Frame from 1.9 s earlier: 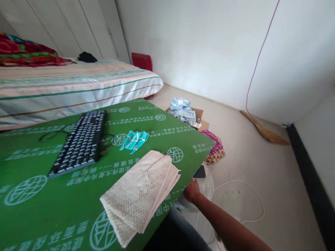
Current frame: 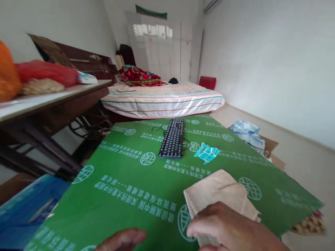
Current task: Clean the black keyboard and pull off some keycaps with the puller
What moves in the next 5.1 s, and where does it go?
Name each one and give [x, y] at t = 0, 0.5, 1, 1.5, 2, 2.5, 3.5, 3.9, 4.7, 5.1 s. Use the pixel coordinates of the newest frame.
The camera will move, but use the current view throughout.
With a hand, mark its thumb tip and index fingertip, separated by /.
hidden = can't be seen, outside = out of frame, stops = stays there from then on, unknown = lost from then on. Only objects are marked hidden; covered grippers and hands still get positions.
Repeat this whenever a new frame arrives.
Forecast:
black keyboard: [173, 137] [173, 137] [173, 137] [173, 137] [173, 137] [173, 139] [180, 136] [190, 134] [201, 133] [197, 133]
teal striped cloth: [207, 153] [207, 153] [207, 153] [202, 152] [219, 154] [218, 154] [226, 156] stops
beige towel: [220, 197] [220, 197] [220, 197] [216, 199] [230, 199] [218, 192] stops

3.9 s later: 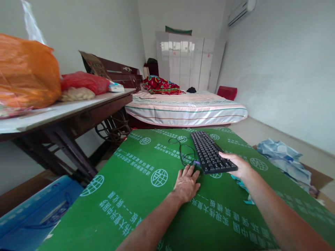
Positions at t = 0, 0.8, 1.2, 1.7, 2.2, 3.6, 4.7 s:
black keyboard: [209, 150] [226, 152] [221, 152] [218, 156] [209, 164] [166, 193] [173, 199]
left hand: [199, 185]/[199, 172] [156, 172]/[160, 168] [145, 177]/[149, 172] [161, 181]/[162, 175] [196, 157]/[195, 158] [128, 199]/[131, 193] [138, 215]/[139, 197]
right hand: [217, 155]/[215, 155] [237, 167]/[232, 161] [234, 170]/[229, 162] [234, 178]/[228, 167] [229, 192]/[220, 174] [225, 199]/[213, 193] [164, 236]/[174, 195]

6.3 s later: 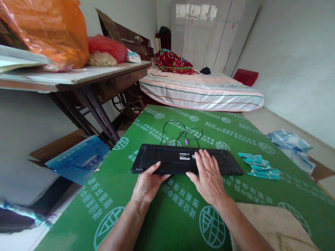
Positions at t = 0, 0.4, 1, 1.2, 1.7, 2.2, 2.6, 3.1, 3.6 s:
black keyboard: [186, 160] [186, 160] [190, 153] [192, 157] [195, 168] [194, 172] [202, 157] [198, 154] [190, 138]
black wire keycap puller: hidden hidden hidden hidden hidden hidden [146, 168] [142, 161] [137, 154]
left hand: [161, 164]/[160, 158] [161, 164]/[160, 158] [154, 159]/[159, 152] [140, 155]/[140, 154] [142, 153]/[145, 161] [146, 157]/[145, 162] [156, 167]/[153, 162] [151, 168]/[152, 171] [144, 135]/[145, 138]
right hand: [187, 175]/[194, 156] [198, 174]/[194, 158] [207, 155]/[201, 155] [209, 157]/[202, 154] [208, 159]/[201, 158] [207, 162]/[202, 161] [212, 148]/[208, 148] [206, 145]/[205, 146] [200, 131]/[200, 132]

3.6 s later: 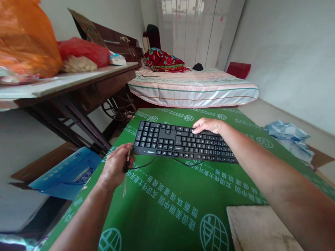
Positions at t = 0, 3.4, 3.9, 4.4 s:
black keyboard: [184, 142] [193, 123] [194, 125] [190, 126]
beige towel: [256, 229] hidden [228, 195] [197, 233]
black wire keycap puller: [126, 167] [153, 126] [153, 128] [150, 133]
left hand: [133, 145]/[135, 148] [166, 101]/[167, 104] [164, 105]/[166, 108] [160, 114]/[163, 115]

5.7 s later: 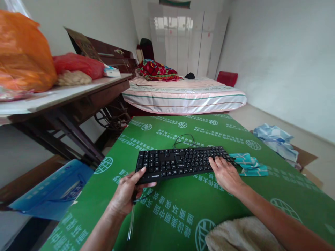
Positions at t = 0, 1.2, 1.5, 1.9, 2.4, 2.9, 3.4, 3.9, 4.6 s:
black keyboard: [184, 162] [194, 180] [198, 184] stops
black wire keycap puller: [134, 199] [119, 234] [114, 245] [127, 208] [182, 200] [199, 225] [205, 224] stops
left hand: [148, 170]/[145, 174] [145, 194]/[140, 200] [134, 195]/[135, 193] [134, 182]/[132, 176] [182, 169]/[181, 163] [178, 156]/[179, 150] [168, 148]/[168, 149] [130, 129]/[128, 129] [127, 160]/[123, 158]
right hand: [220, 169]/[210, 158] [231, 186]/[217, 177] [232, 189]/[218, 179] [234, 188]/[220, 181] [173, 206]/[172, 214] [209, 229]/[207, 216] [194, 212]/[179, 169] [199, 215]/[180, 176] [200, 217]/[182, 177]

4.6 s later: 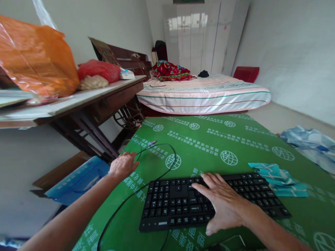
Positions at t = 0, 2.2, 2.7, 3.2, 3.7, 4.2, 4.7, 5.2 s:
teal striped cloth: [280, 180] hidden [240, 179] [233, 174] [231, 174] [192, 185] [189, 187] [192, 194]
left hand: [138, 161]/[135, 158] [171, 228]/[168, 183] [178, 225]/[169, 181] [174, 229]/[167, 181] [174, 227]/[168, 176] [169, 222]/[164, 177] [169, 222]/[164, 178] [169, 230]/[166, 182]

